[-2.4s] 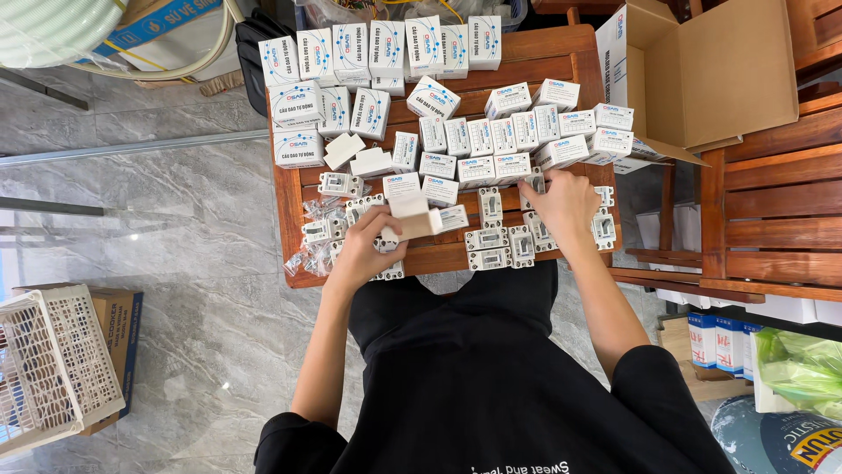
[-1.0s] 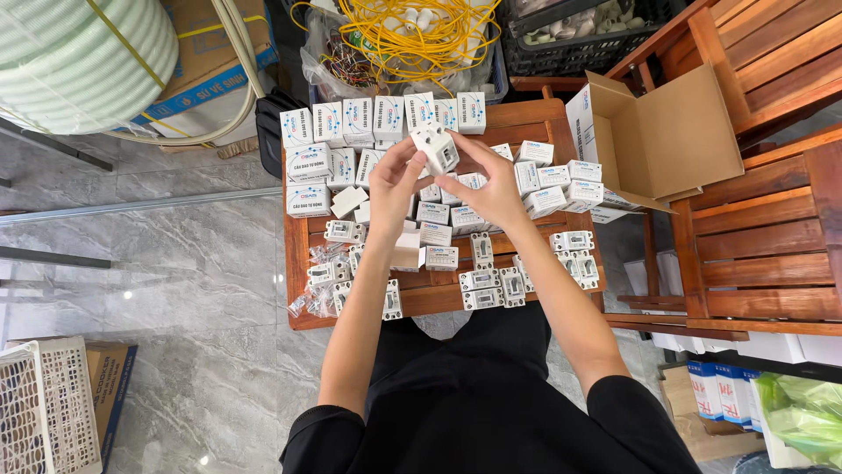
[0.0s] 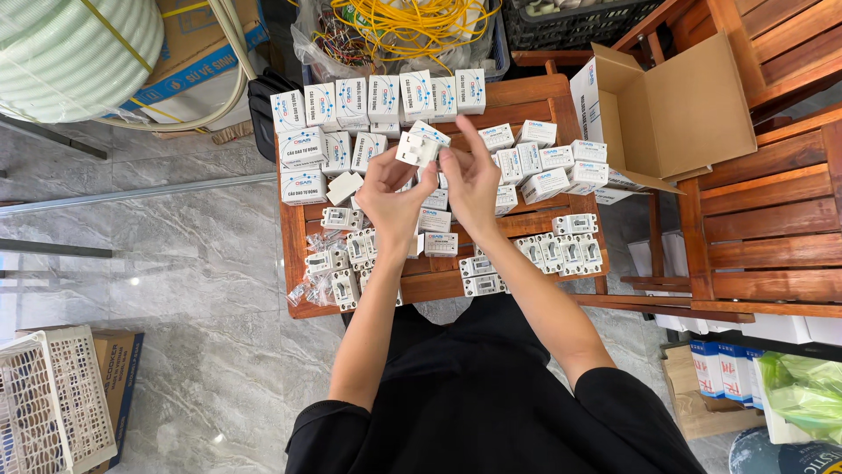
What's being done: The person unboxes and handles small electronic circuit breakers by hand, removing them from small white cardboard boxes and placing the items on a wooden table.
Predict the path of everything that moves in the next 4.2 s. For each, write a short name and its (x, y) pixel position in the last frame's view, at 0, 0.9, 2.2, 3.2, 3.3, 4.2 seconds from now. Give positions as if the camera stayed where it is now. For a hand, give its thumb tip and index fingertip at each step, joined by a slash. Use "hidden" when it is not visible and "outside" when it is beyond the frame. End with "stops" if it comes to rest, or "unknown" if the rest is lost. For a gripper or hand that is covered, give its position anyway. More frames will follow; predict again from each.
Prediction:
white circuit breaker: (417, 149) (421, 157) (457, 147) (496, 120) (496, 118) (438, 141)
small white cardboard box: (414, 245) (414, 245) (401, 229) (424, 152) (435, 150) (428, 160)
left hand: (437, 166)/(407, 148) (412, 156)/(410, 142) (405, 251)/(399, 236) (433, 179)/(400, 134) (443, 178)/(414, 136) (441, 176)/(412, 135)
right hand: (443, 151)/(455, 121) (438, 164)/(425, 144) (477, 145)/(453, 147) (500, 132)/(520, 105) (492, 132)/(519, 100) (431, 163)/(445, 129)

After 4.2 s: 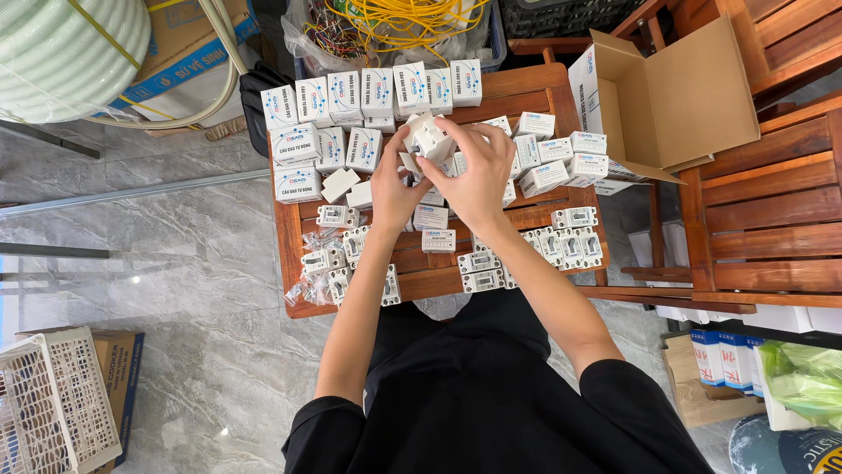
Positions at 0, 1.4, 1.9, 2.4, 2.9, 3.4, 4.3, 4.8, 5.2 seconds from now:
white circuit breaker: (430, 137) (437, 149) (435, 148) (436, 149) (443, 150) (443, 150) hidden hidden hidden
small white cardboard box: (421, 155) (427, 143) (424, 144) (425, 144) (435, 152) (435, 152) (435, 152) (435, 152) (436, 145)
small clear bag of screws: (312, 240) (312, 240) (294, 236) (274, 232) (428, 113) (435, 118) (412, 125) (425, 136) (435, 146)
left hand: (434, 172)/(404, 130) (391, 145)/(372, 157) (440, 169)/(410, 124) (443, 169)/(413, 124) (441, 175)/(416, 133) (438, 134)/(428, 131) (400, 126)/(406, 113) (422, 141)/(420, 136) (439, 176)/(410, 114)
right hand: (424, 159)/(437, 124) (345, 184)/(346, 171) (297, 231)/(296, 232) (279, 229)/(278, 228) (445, 99)/(441, 97) (442, 104)/(438, 108) (426, 143)/(424, 135) (431, 133)/(423, 128) (441, 138)/(436, 136)

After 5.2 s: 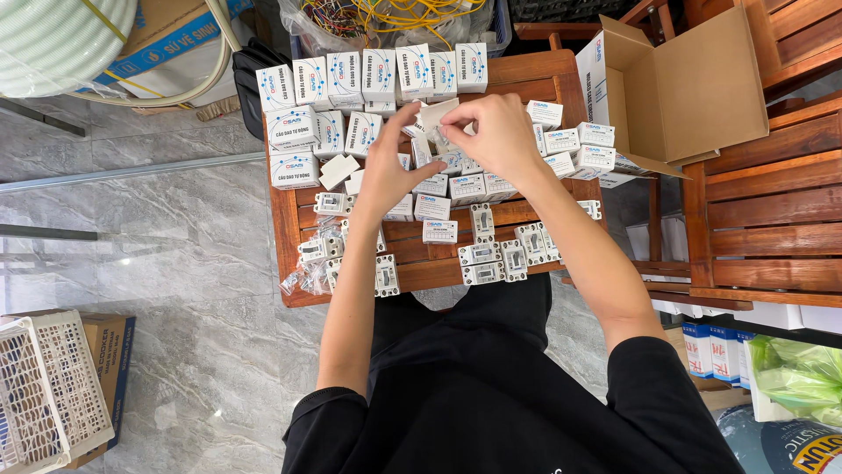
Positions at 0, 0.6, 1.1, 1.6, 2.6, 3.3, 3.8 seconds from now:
left hand: (444, 165)/(416, 99) (442, 162)/(421, 108) (438, 165)/(418, 111) (441, 158)/(428, 132) (440, 154)/(427, 118) (438, 157)/(444, 143) (441, 158)/(448, 147)
right hand: (447, 125)/(442, 123) (439, 139)/(436, 139) (432, 149)/(431, 150) (481, 123)/(479, 108) (457, 148)/(454, 133) (461, 150)/(454, 144) (459, 154)/(453, 146)

